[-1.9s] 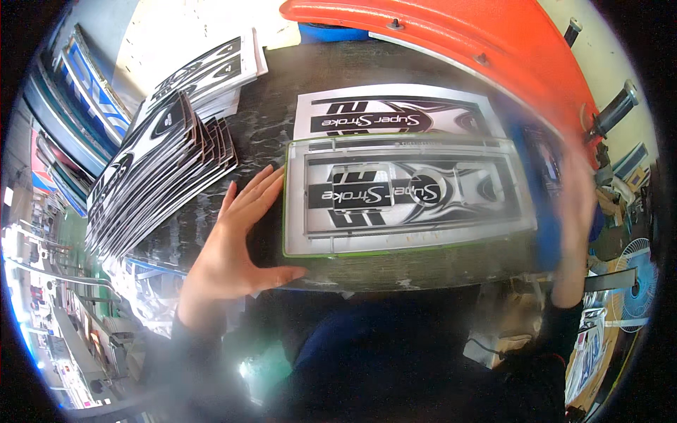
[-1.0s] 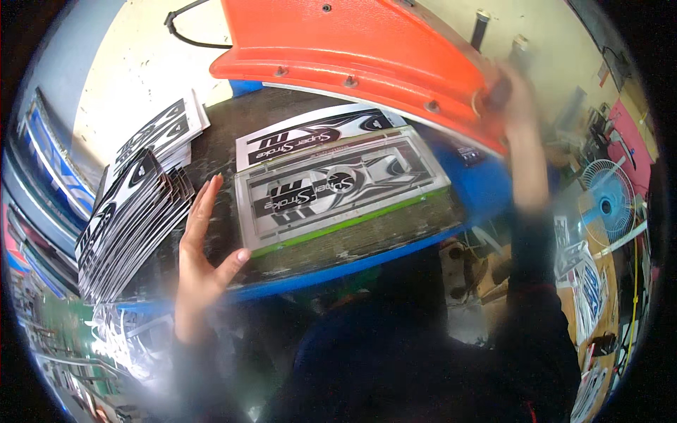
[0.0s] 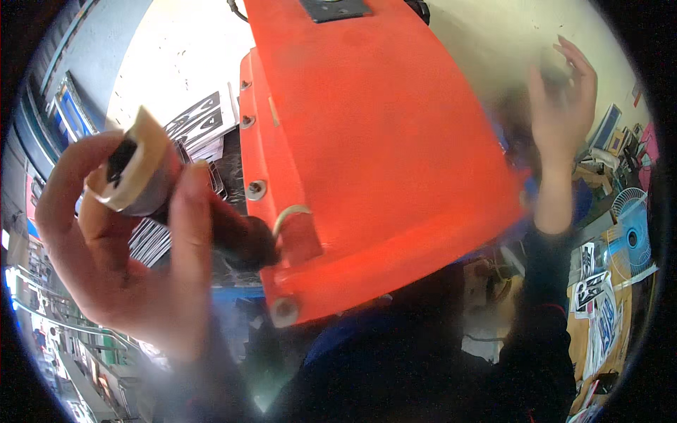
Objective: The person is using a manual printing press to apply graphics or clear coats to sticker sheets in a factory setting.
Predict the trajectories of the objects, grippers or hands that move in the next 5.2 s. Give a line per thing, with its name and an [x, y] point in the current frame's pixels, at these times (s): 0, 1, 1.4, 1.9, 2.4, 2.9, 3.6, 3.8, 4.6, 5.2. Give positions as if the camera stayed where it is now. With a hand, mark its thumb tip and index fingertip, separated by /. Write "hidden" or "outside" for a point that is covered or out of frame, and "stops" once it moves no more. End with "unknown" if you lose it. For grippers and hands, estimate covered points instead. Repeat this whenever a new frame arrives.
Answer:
orange press swing head with handles: [376, 159] [361, 157] [391, 129] [396, 78] [409, 50] [411, 74] stops
clear cutting die with green edge: [369, 200] [369, 200] [369, 200] [369, 200] [369, 200] [359, 198] [434, 92] [467, 105] [492, 74] [506, 87]
black-and-white SuperStroke cutout: [365, 196] [365, 196] [365, 196] [365, 196] [365, 196] [365, 196] [371, 200] [372, 201] [122, 183] [146, 188]
left hand: [181, 177]/[104, 133] [131, 252]/[82, 200] [296, 256]/[237, 189] [300, 267]/[267, 203] [296, 265]/[267, 202] [296, 257]/[255, 188] [300, 207]/[290, 182] [303, 223]/[302, 210] [75, 221]/[75, 220] [357, 202]/[347, 146]
right hand: [534, 61]/[557, 43] [528, 69]/[556, 46] [546, 53]/[567, 41] [568, 82]/[539, 74] [541, 48]/[544, 61] [428, 229]/[427, 179] [477, 181]/[462, 166] [497, 172]/[465, 160] [520, 164]/[487, 150] [519, 160]/[494, 144]

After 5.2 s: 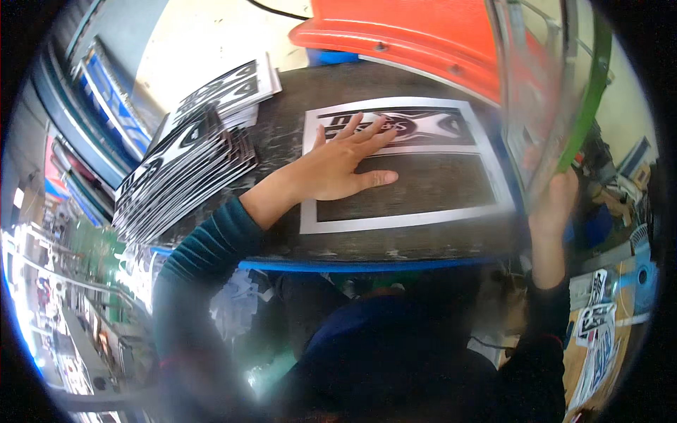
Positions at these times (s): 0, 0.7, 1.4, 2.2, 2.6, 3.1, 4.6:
clear cutting die with green edge: [550, 95] [414, 134] [396, 179] [397, 184] [395, 185] [400, 188] [402, 187]
white-bordered printed SuperStroke sheet: [407, 153] [412, 213] [406, 224] stops
left hand: [392, 186]/[387, 127] [312, 221]/[312, 162] [310, 237]/[299, 161] [308, 237]/[301, 161] [305, 237]/[298, 163] [306, 235]/[295, 171] [315, 231]/[294, 168]
right hand: [556, 171]/[533, 150] [478, 203]/[503, 158] [440, 221]/[458, 177] [444, 224]/[460, 179] [442, 224]/[456, 177] [476, 221]/[489, 147] [477, 225]/[487, 151]

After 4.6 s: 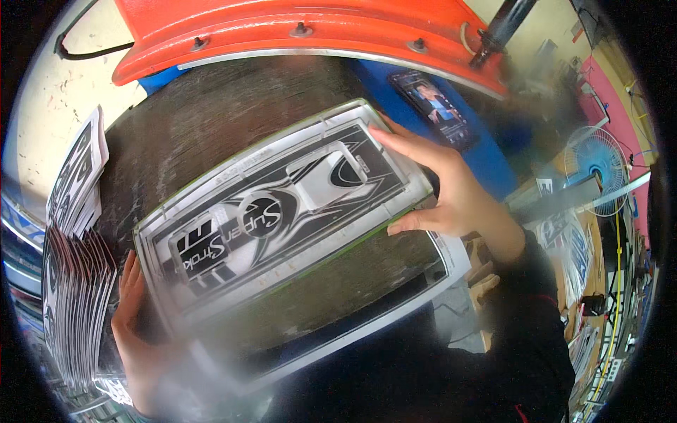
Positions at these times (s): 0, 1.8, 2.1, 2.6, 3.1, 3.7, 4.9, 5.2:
orange press swing head with handles: [312, 23] outside outside [232, 47] [259, 222] [233, 195] [271, 164] [286, 105]
left hand: [200, 334]/[147, 261] [127, 312]/[145, 308] [115, 309]/[135, 301] [141, 333]/[99, 288] unknown
right hand: [391, 234]/[376, 131] outside outside/[496, 9] [543, 67]/[517, 43] [514, 45]/outside unknown

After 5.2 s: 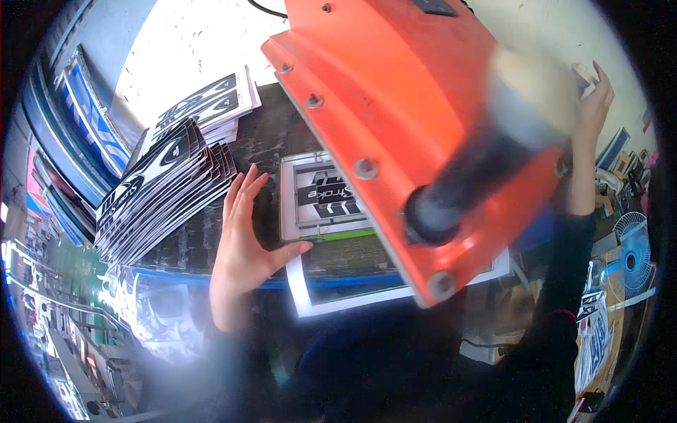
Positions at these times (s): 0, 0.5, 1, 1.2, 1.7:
orange press swing head with handles: [413, 127] [435, 80] [432, 56] [437, 61] [435, 74]
clear cutting die with green edge: [323, 198] [323, 198] [323, 198] [323, 198] [373, 195]
left hand: [306, 250]/[265, 178] [304, 254]/[282, 194] [297, 256]/[283, 193] [298, 258]/[282, 192] [302, 264]/[285, 191]
right hand: [570, 68]/[597, 64] [592, 94]/[567, 85] [565, 67]/[567, 75] [558, 82]/[561, 83] [421, 233]/[433, 187]

